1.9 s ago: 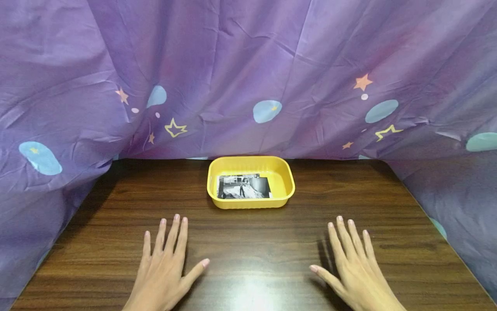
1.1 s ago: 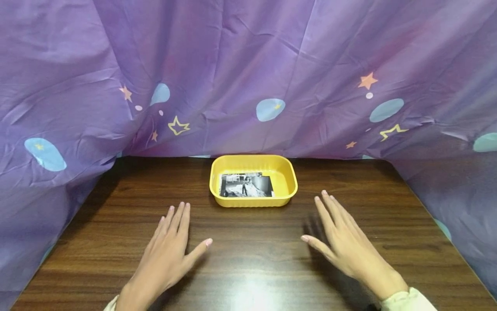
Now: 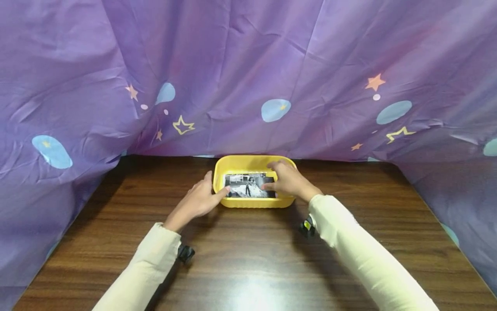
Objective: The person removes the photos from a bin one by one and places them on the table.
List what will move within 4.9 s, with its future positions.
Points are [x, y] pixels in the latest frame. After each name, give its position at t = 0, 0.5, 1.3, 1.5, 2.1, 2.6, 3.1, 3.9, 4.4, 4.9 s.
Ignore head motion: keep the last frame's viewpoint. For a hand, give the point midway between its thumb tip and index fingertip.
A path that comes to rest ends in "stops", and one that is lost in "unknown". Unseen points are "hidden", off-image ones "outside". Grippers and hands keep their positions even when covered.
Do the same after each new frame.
black-and-white photo of a woman in a wide gown with dark sash: [250, 187] [250, 186] [254, 184] [254, 183] [259, 177] [273, 172] [272, 197] [263, 236] [261, 241] [261, 242]
right hand: [271, 176] [270, 188] [271, 183] [272, 179] [277, 165] [294, 160] [296, 185] [285, 222] [283, 229] [283, 231]

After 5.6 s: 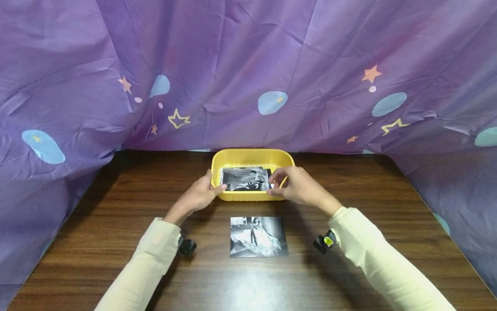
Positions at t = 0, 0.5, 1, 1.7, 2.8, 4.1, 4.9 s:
dark black-and-white portrait photo: [248, 180] [248, 180] [246, 179] [248, 177] [260, 165] [319, 164] [322, 178]
right hand: [275, 190] [260, 176] [261, 179] [264, 171] [281, 154] [342, 164] [342, 183]

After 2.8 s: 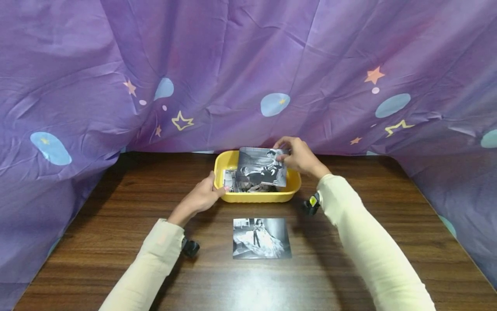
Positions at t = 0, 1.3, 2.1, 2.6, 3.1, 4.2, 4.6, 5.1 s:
dark black-and-white portrait photo: [262, 167] [321, 166] [324, 179] [323, 183] [320, 189] stops
right hand: [283, 155] [345, 165] [345, 184] [340, 187] [337, 198] [337, 198] [328, 168] [287, 165]

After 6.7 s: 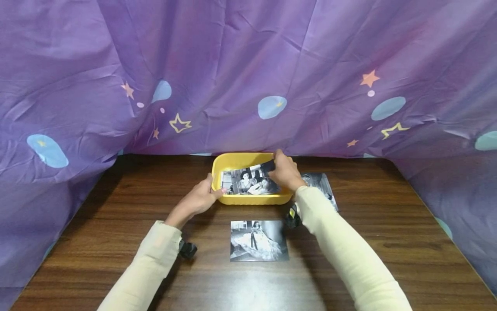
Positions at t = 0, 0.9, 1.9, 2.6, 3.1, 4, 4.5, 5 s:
black-and-white photo of a seated and a reclining person: [256, 180] [284, 168] [321, 212] [319, 231] [316, 233] [310, 235] stops
right hand: [279, 166] [310, 156] [344, 199] [340, 217] [339, 222] [322, 189] [286, 172] [265, 177]

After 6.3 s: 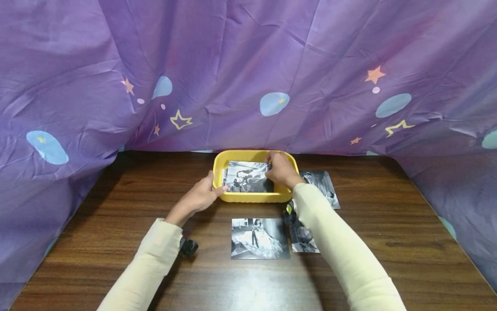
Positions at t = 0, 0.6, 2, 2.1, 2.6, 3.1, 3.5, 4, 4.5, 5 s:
black-and-white photo of an embracing couple: [250, 176] [257, 172] [338, 178] [343, 177] [357, 184] [357, 189] stops
right hand: [275, 169] [280, 162] [362, 180] [367, 181] [376, 191] [377, 200] [375, 205] [375, 206] [357, 180] [311, 159]

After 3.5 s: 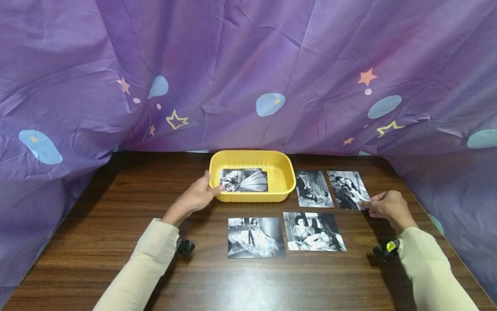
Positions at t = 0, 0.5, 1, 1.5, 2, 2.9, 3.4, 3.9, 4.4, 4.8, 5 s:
black-and-white photo of a woman in a pleated white skirt: [244, 181] [244, 181] [244, 181] [244, 181] [244, 181] [246, 179] [246, 178] [247, 177] [254, 169] [269, 168] [279, 171]
right hand: [368, 203] [368, 204] [350, 179] [306, 159] [271, 168] [263, 181] [266, 174] [268, 167] [277, 161] [293, 161] [304, 164]

